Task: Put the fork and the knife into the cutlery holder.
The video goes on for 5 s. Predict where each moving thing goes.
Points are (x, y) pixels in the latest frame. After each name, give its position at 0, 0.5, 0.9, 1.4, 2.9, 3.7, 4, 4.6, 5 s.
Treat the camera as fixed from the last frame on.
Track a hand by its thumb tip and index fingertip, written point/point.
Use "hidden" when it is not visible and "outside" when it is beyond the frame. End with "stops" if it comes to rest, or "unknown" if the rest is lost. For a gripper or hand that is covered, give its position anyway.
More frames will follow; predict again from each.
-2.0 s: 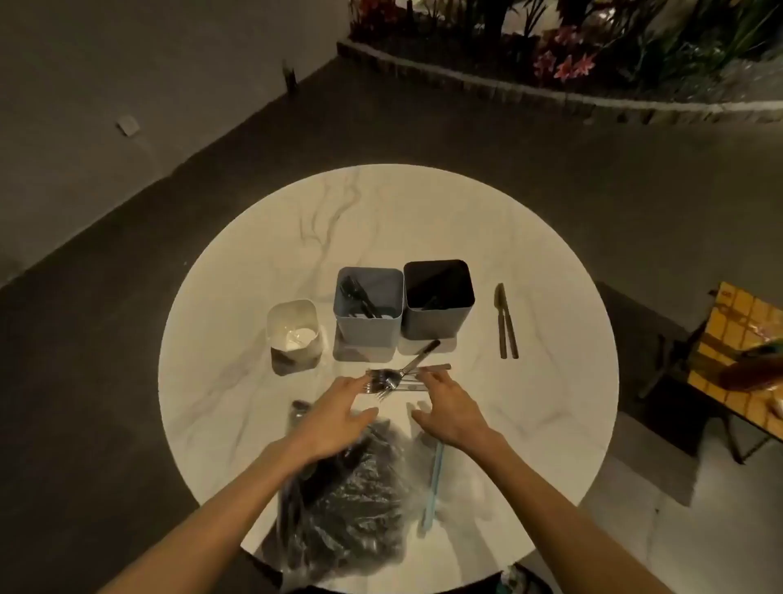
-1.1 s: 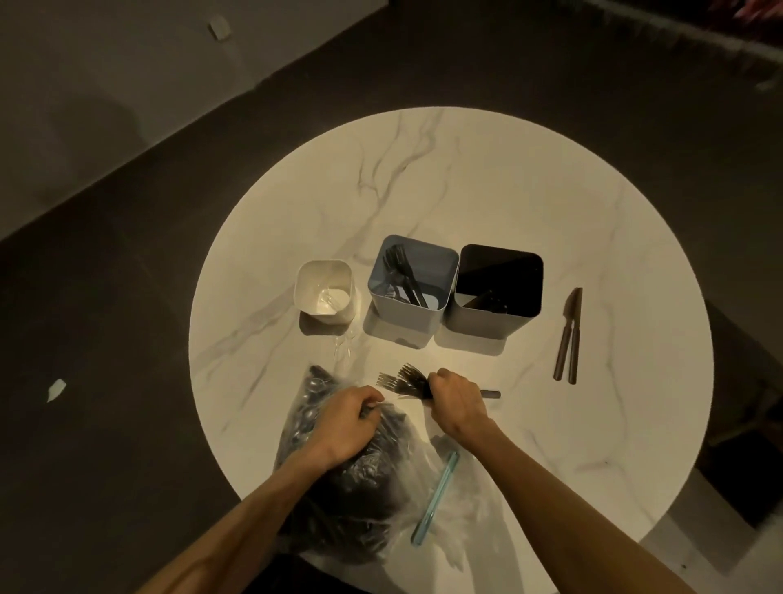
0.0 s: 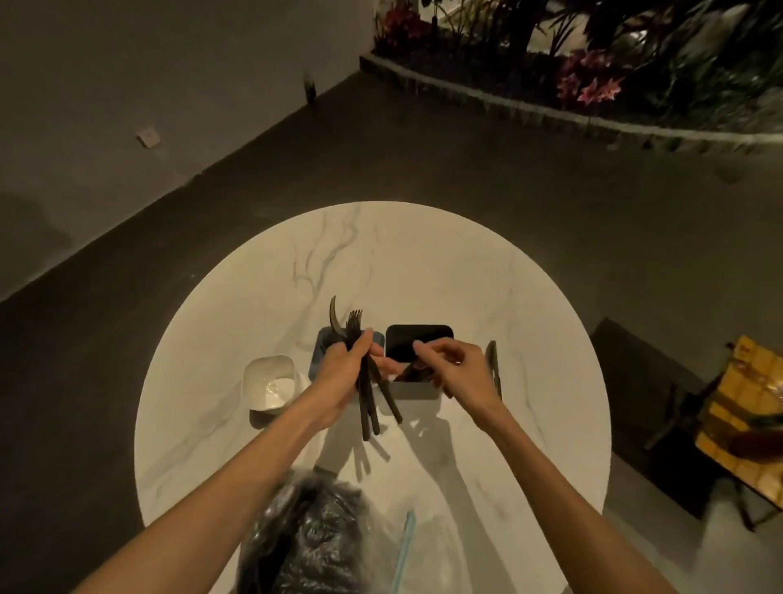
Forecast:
small bunch of dark plastic forks: (363, 371) (403, 346) (397, 349) (371, 332) (338, 337) (338, 359) stops
pair of dark plastic knives: (493, 365) (493, 378) (481, 399) (501, 320) hidden hidden hidden hidden hidden
left hand: (371, 331)/(381, 355) (431, 321)/(428, 337) (423, 329)/(425, 339) (390, 313)/(396, 316) (336, 327)/(337, 318) (256, 384)/(261, 378) (259, 451)/(270, 445) (270, 460)/(281, 447) (280, 447)/(283, 439)
right hand: (419, 341)/(418, 353) (484, 385)/(501, 379) (474, 405)/(486, 401) (496, 316)/(497, 317) (341, 350)/(338, 342) (297, 410)/(294, 413) (293, 454)/(303, 436) (293, 436)/(309, 436) (288, 446)/(296, 443)

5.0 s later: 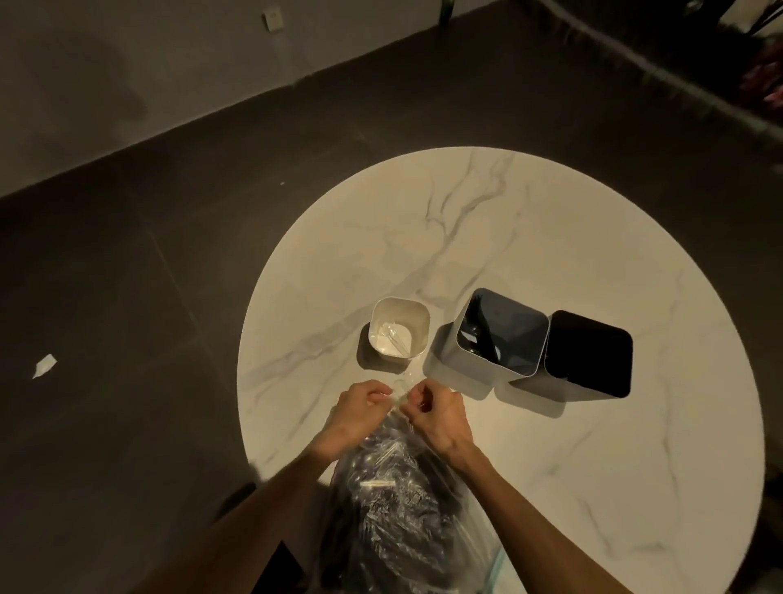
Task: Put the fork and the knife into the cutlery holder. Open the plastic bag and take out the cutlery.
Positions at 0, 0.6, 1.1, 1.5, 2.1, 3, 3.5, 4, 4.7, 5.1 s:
light blue bag clip: (494, 571) (494, 571) (494, 571) (494, 571) (494, 571) (496, 570) (498, 538) (497, 478) (480, 516) (474, 534)
clear plastic utensil: (401, 388) (404, 325) (397, 325) hidden hidden hidden hidden hidden hidden hidden
left hand: (394, 401)/(394, 392) (411, 318)/(407, 307) (391, 311)/(389, 306) (399, 319)/(396, 306) (385, 329)/(391, 320) outside/(500, 587) (482, 591)/(491, 553) (510, 500)/(516, 485) (471, 506)/(473, 493) (432, 512)/(439, 505)
right hand: (401, 402)/(410, 402) (398, 341)/(400, 350) (429, 313)/(427, 308) (429, 316)/(421, 318) (467, 346)/(458, 347) outside/(503, 588) (482, 585)/(489, 551) (511, 495)/(514, 476) (497, 555)/(511, 510) (501, 557)/(504, 525)

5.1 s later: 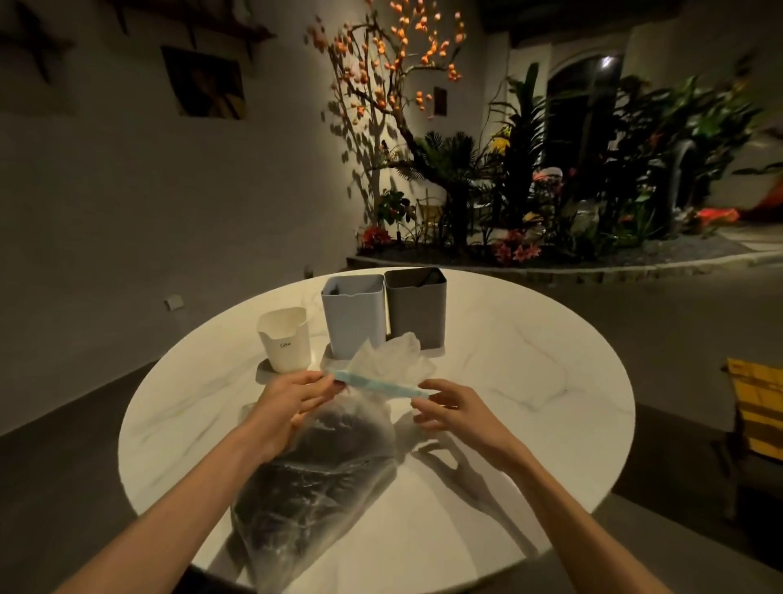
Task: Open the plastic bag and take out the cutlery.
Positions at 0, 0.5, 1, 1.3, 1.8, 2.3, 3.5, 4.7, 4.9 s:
clear plastic bag of cutlery: (321, 472) (325, 461) (322, 459) (319, 461) (325, 465) (329, 456) (320, 432) (303, 434) (303, 434)
light blue bag clip: (379, 386) (419, 375) (416, 375) (416, 374) (458, 374) (499, 359) (510, 377) stops
left hand: (333, 380)/(339, 377) (425, 392)/(430, 376) (416, 376)/(411, 380) (414, 376)/(409, 379) (407, 351)/(396, 315) (425, 390)/(413, 392) (287, 481)/(314, 385) (333, 368)/(314, 356) (303, 391)/(305, 344)
right hand: (413, 398)/(411, 388) (424, 363)/(417, 371) (428, 362)/(417, 373) (427, 360)/(415, 373) (490, 363)/(475, 374) (540, 372)/(533, 371) (419, 369)/(410, 395) (337, 406)/(333, 366) (346, 418)/(345, 351)

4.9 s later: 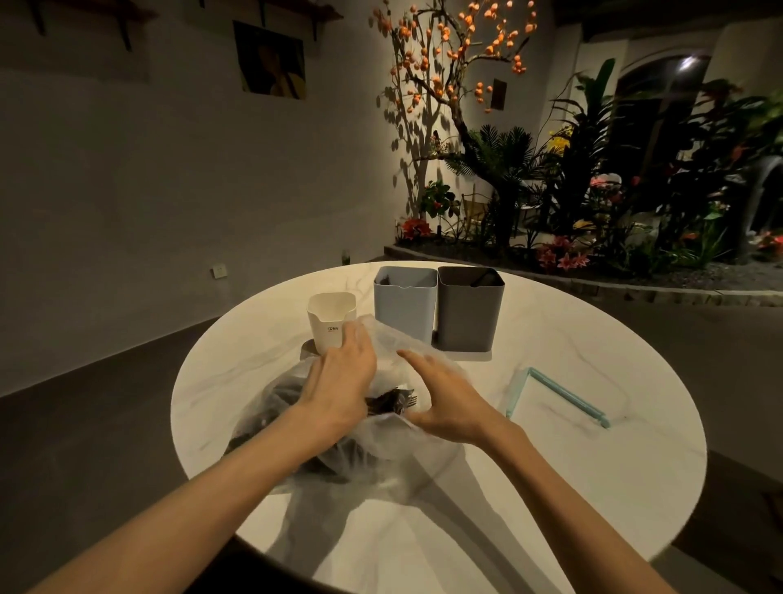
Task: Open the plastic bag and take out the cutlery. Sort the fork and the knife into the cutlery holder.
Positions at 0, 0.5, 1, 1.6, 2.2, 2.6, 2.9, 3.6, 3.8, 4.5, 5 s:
clear plastic bag of cutlery: (349, 423) (348, 413) (337, 420) (335, 416) (329, 429) (334, 425) (314, 409) stops
handful of dark plastic forks: hidden hidden hidden (332, 407) (381, 380) (419, 369) (474, 353) (477, 342) (458, 352) (484, 357) (491, 357)
left hand: (356, 381)/(363, 334) (362, 393)/(323, 318) (320, 419)/(305, 344) (303, 389)/(298, 311) (348, 377)/(359, 322) (392, 354)/(393, 319) (474, 394)/(474, 306) (501, 336)/(514, 346) (477, 342)/(490, 342) (476, 351)/(491, 350) (463, 351)/(474, 361)
right hand: (395, 414)/(399, 345) (372, 399)/(374, 385) (324, 415)/(339, 379) (333, 417)/(331, 384) (389, 393)/(373, 369) (446, 371)/(436, 373) (489, 349)/(478, 356) (499, 306)/(484, 313) (480, 316)/(466, 321) (478, 327)/(467, 338) (456, 335)/(457, 344)

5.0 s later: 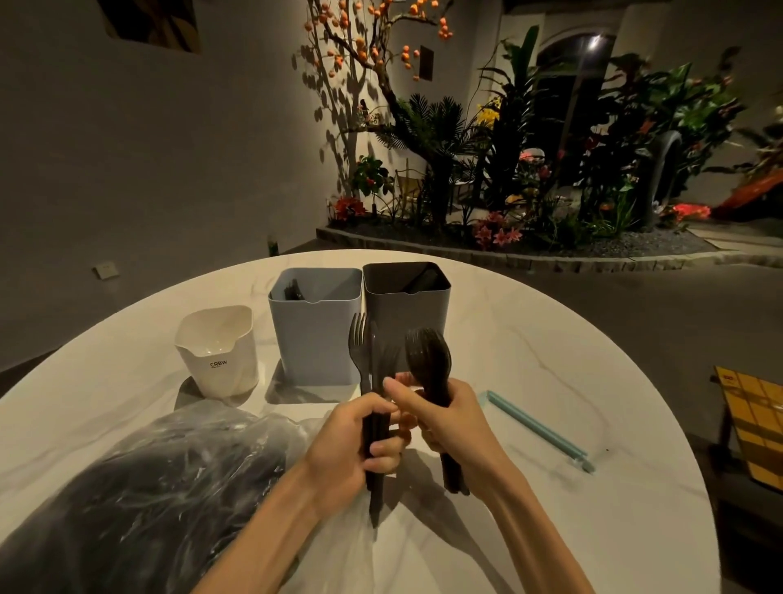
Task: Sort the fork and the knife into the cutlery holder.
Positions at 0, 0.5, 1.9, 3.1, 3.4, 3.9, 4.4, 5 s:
handful of dark plastic forks: (440, 404) (452, 399) (467, 380) (303, 257) (303, 286) hidden hidden hidden
single translucent dark plastic knife: hidden hidden (359, 377) (242, 277) (237, 275) (309, 230) (428, 271) hidden
left hand: (400, 401)/(417, 411) (416, 401)/(429, 434) (375, 375)/(395, 386) (255, 287)/(267, 283) (254, 280)/(267, 280) (323, 253)/(326, 246) (348, 288)/(336, 258) (333, 263)/(332, 252)
right hand: (388, 378)/(391, 386) (408, 367)/(410, 393) (443, 350)/(437, 378) (261, 245)/(278, 255) (271, 245)/(281, 255) (303, 167)/(303, 173) (422, 243)/(419, 244) (382, 253)/(381, 257)

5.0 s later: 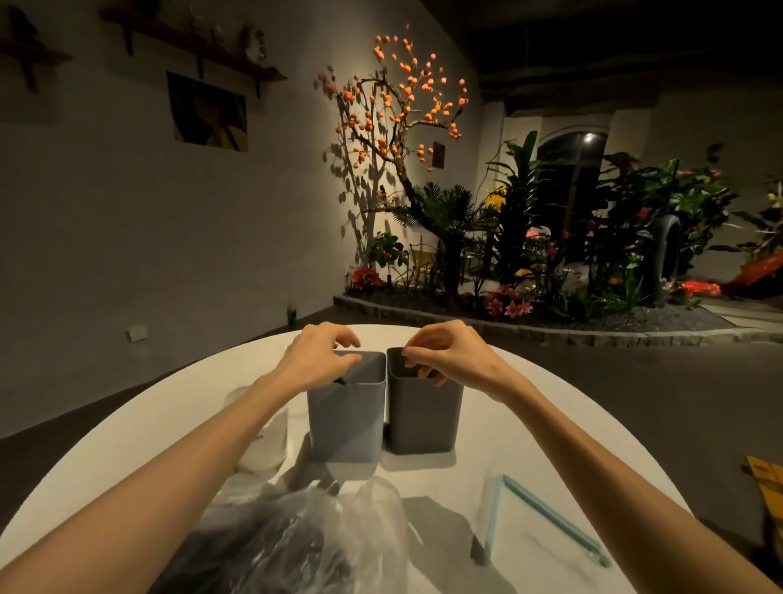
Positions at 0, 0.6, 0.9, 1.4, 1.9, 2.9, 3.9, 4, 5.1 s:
clear plastic bag of cutlery: (288, 545) outside outside outside outside outside outside stops
large handful of dark plastic cutlery: hidden hidden hidden hidden hidden (247, 585) (369, 538) (393, 540) (396, 508)
left hand: (361, 353)/(359, 343) (326, 574)/(317, 551) (313, 517)/(302, 501) (169, 587)/(195, 500) outside/(246, 582) outside/(265, 495) (429, 532)/(379, 561) (450, 531)/(403, 568) (424, 483)/(438, 480)
right hand: (405, 349)/(404, 351) outside (289, 590)/outside (333, 574)/(329, 517) outside/(310, 536) outside/(278, 576) (396, 394)/(409, 316) (417, 402)/(433, 334) (457, 446)/(433, 450)

